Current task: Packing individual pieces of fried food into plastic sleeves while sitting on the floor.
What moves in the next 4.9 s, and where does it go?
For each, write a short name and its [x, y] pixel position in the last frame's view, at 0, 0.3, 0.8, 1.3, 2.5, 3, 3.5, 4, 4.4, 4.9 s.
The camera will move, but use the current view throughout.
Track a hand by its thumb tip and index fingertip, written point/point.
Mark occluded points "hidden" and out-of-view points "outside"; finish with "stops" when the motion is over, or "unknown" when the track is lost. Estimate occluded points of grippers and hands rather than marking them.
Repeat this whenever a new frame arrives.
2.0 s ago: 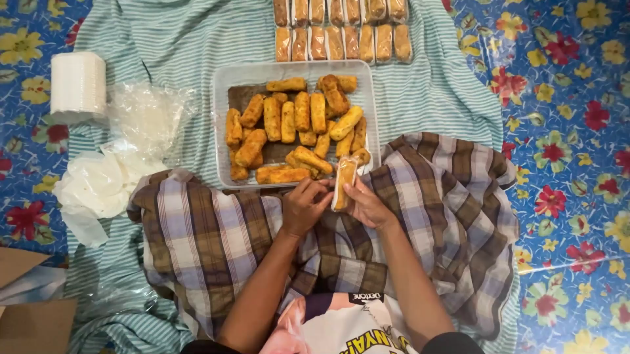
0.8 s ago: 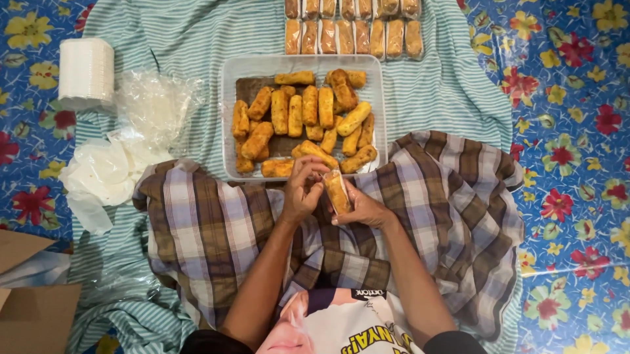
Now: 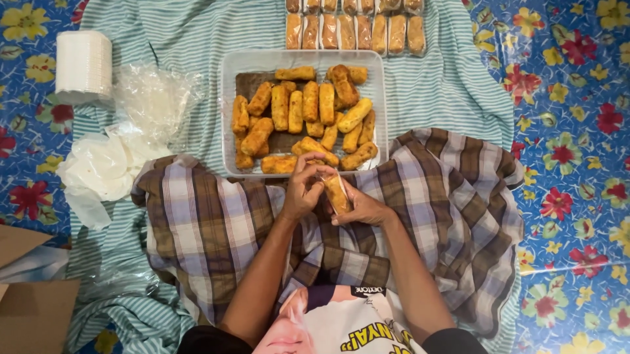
left hand: [322, 182]/[333, 172] [323, 178]/[330, 172] [321, 176]/[326, 179] [321, 179]/[333, 174] [321, 175]/[331, 175] [319, 175]/[330, 174] [318, 174]/[329, 175] [317, 168]/[322, 172] [316, 167]/[316, 178] [310, 166]/[310, 165]

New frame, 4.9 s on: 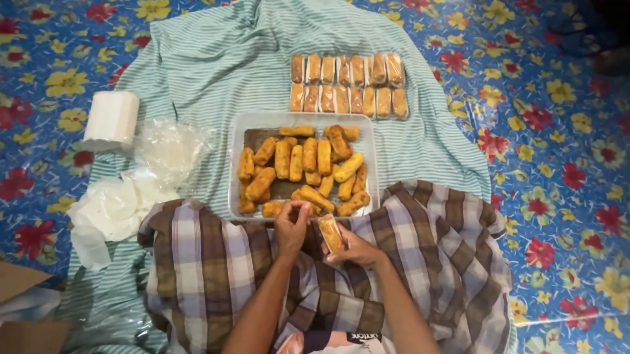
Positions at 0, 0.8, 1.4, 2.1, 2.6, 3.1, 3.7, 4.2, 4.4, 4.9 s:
fried snack in a clear plastic sleeve: [331, 234] [332, 228] [332, 227] [330, 227] [332, 227] [331, 229] [337, 218] stops
left hand: [307, 205]/[307, 205] [318, 214]/[322, 210] [315, 212]/[320, 210] [315, 210]/[320, 205] [317, 208]/[322, 205] [305, 202]/[312, 204] [318, 205]/[314, 195] [318, 206]/[316, 195] [318, 204]/[318, 204] [311, 203]/[315, 206]
right hand: [328, 264]/[321, 225] [331, 256]/[324, 221] [331, 254]/[324, 219] [332, 254]/[324, 218] [331, 256]/[324, 220] [331, 257]/[324, 218] [356, 214]/[337, 199] [368, 206]/[341, 197] stops

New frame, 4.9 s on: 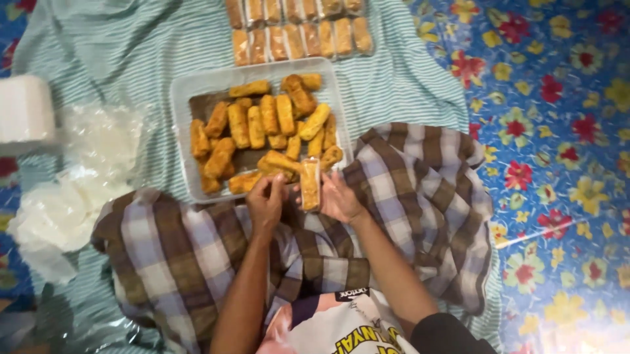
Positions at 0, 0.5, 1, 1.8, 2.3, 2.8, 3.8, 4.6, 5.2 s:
fried snack in a clear plastic sleeve: [310, 185] [310, 188] [312, 190] [314, 187] [306, 198] [302, 202] stops
left hand: [279, 178]/[284, 179] [275, 179]/[270, 166] [271, 180]/[277, 169] [273, 180]/[276, 174] [270, 168]/[277, 162] [282, 174]/[290, 178] [282, 172]/[295, 181] [286, 172]/[300, 180] [278, 166]/[294, 175]
right hand: [338, 170]/[309, 166] [335, 174]/[309, 167] [336, 176]/[309, 170] [341, 171]/[308, 168] [332, 180]/[300, 178] [328, 191]/[295, 184] [307, 221]/[293, 182] [310, 207]/[294, 184] [311, 198]/[296, 181]

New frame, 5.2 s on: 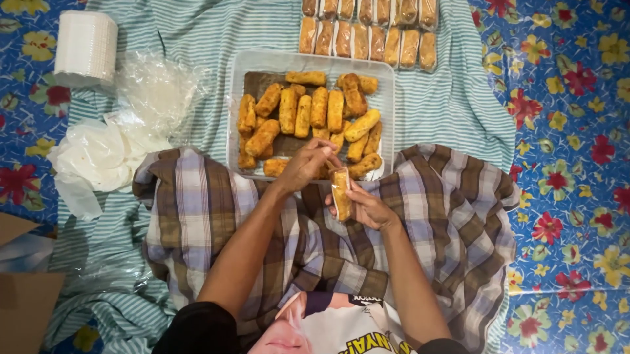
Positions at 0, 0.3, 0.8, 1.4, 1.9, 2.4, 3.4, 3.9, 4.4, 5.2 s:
fried snack in a clear plastic sleeve: [341, 194] [342, 191] [360, 170] [349, 186] [345, 189] [345, 190] [341, 192] [343, 186] [358, 159] [344, 160]
left hand: [330, 153]/[340, 166] [330, 151]/[339, 162] [330, 150]/[328, 150] [337, 161]/[343, 149] [333, 159]/[336, 156] [336, 167]/[338, 164] [322, 168]/[336, 165] [331, 156]/[333, 150] [334, 166]/[331, 167] [338, 184]/[337, 166]
right hand: [349, 192]/[336, 172] [344, 206]/[337, 173] [382, 169]/[361, 154] [373, 179]/[344, 169] [368, 183]/[340, 170] [367, 185]/[339, 170] [353, 194]/[334, 172] [346, 195]/[338, 170] [362, 159]/[363, 147] [351, 152]/[351, 139]

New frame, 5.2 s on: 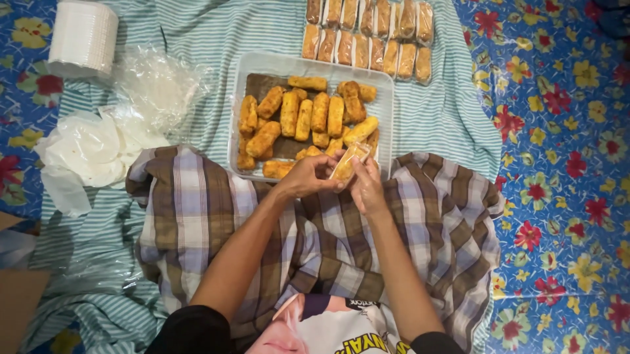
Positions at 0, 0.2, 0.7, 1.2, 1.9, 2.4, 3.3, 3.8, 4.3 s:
fried snack in a clear plastic sleeve: [348, 164] [349, 167] [351, 168] [350, 168] [349, 171] [353, 173] [397, 40] [418, 5] [417, 5]
left hand: [342, 187]/[340, 169] [340, 189]/[340, 171] [341, 190]/[339, 171] [342, 191]/[340, 173] [338, 190]/[338, 173] [337, 189]/[338, 174] [386, 57]/[371, 55] [404, 25]/[394, 25] [402, 25]/[393, 21]
right hand: [357, 157]/[356, 144] [370, 150]/[360, 142] [349, 167]/[369, 139] [355, 162]/[375, 136] [358, 163]/[376, 141] [387, 155]/[397, 141] [428, 159]/[416, 144] [438, 164]/[416, 144] [439, 163]/[417, 142]

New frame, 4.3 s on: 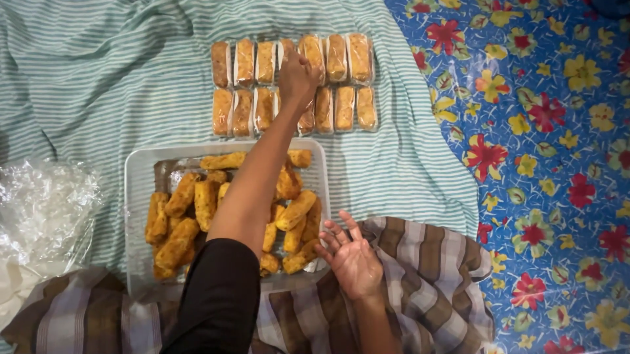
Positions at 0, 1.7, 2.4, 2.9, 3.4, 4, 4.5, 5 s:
fried snack in a clear plastic sleeve: [312, 55] [271, 102] stops
left hand: [317, 68]/[306, 66] [232, 249]/[225, 245] [249, 219]/[256, 189] [232, 224]/[229, 229] [78, 209]/[83, 210] [109, 198]/[84, 200] [100, 194]/[90, 198] [47, 203]/[44, 202]
right hand: [363, 242]/[342, 212] [361, 217]/[344, 227] [237, 233]/[222, 206] [295, 219]/[303, 189] [294, 242]/[302, 215] [288, 247]/[296, 222] stops

